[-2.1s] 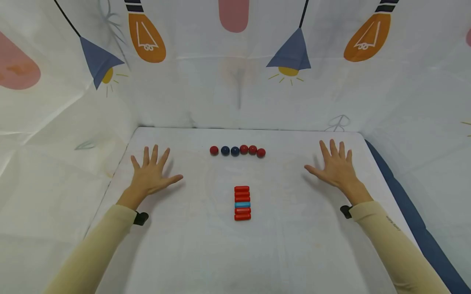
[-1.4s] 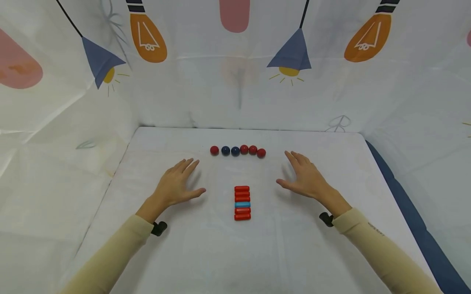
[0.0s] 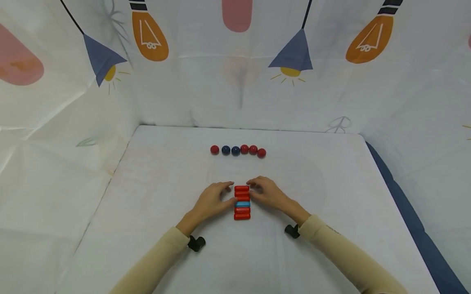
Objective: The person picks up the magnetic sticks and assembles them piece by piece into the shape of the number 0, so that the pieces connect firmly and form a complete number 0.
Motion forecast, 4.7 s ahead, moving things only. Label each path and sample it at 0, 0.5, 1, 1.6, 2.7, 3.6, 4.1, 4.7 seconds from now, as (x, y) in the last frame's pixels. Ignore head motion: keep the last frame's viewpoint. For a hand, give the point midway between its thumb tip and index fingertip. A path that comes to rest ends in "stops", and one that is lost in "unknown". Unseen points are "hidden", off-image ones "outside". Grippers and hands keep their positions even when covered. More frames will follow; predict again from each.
red magnetic stick: (242, 188) (242, 188) (242, 187) (242, 177) (241, 169) stops
left hand: (235, 194) (236, 189) (238, 189) (239, 179) (238, 170) stops
right hand: (248, 190) (247, 189) (247, 188) (247, 178) (246, 170) (260, 149) (265, 152) (265, 153)

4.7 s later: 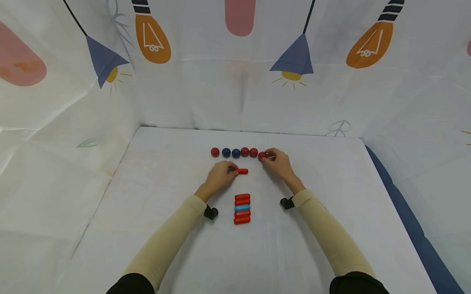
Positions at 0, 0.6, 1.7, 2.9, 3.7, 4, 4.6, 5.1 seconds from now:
red magnetic ball: (262, 156) (257, 165) (251, 170) stops
left hand: (238, 173) (237, 171) (236, 171) (236, 171) (235, 170) (234, 169) (221, 156) (214, 150)
right hand: (265, 156) (260, 166) (254, 171) stops

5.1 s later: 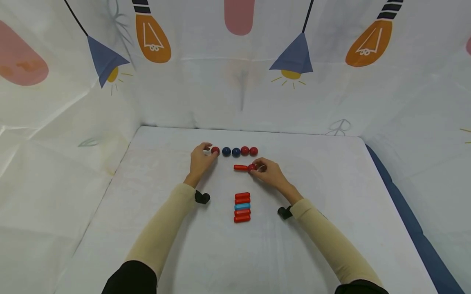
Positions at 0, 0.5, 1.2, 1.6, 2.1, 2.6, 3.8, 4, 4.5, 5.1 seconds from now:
red magnetic ball: (215, 151) (215, 151) (223, 160) (227, 165) stops
left hand: (214, 149) (215, 150) (223, 161) (227, 165) stops
right hand: (253, 169) (253, 169) (253, 168) (253, 168) (252, 168) (252, 168) (253, 167) (249, 175) (239, 208) (241, 211)

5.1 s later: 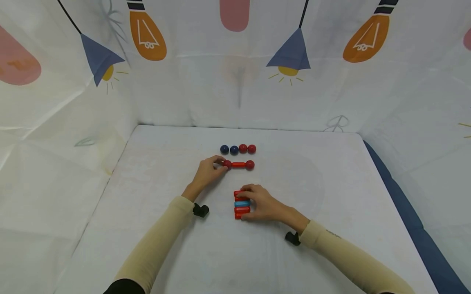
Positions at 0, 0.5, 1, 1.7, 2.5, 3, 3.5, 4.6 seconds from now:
bunch of red and blue magnetic sticks: (242, 206) (259, 198) (277, 188) stops
red magnetic stick: (241, 193) (259, 186) (277, 176) (278, 175) (277, 175) (269, 168) (255, 174) (236, 176)
right hand: (239, 209) (257, 201) (277, 191) (283, 173) (281, 177) (272, 169) (259, 177) (237, 180)

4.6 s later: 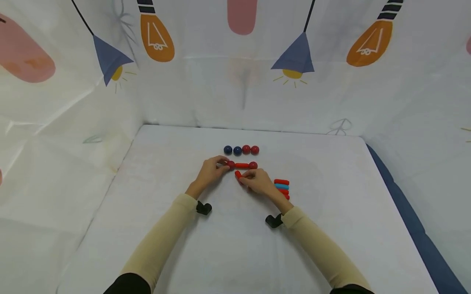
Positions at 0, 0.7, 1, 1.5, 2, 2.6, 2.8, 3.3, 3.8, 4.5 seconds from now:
right hand: (240, 180) (237, 177) (234, 177) (240, 177) (254, 166) stops

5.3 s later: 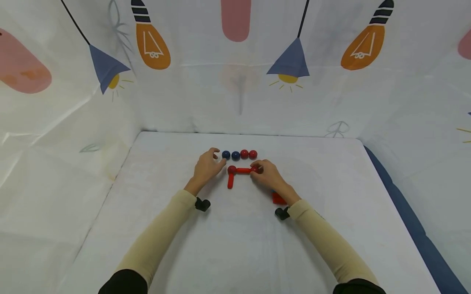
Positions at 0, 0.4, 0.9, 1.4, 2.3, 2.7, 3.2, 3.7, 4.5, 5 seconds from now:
dark blue magnetic ball: (226, 155) (226, 155) (226, 154) (225, 157) (222, 174) (223, 182) (225, 188) (226, 188) (229, 187) (230, 187)
left hand: (222, 156) (221, 152) (225, 155) (224, 158) (221, 176) (222, 184) (224, 190) stops

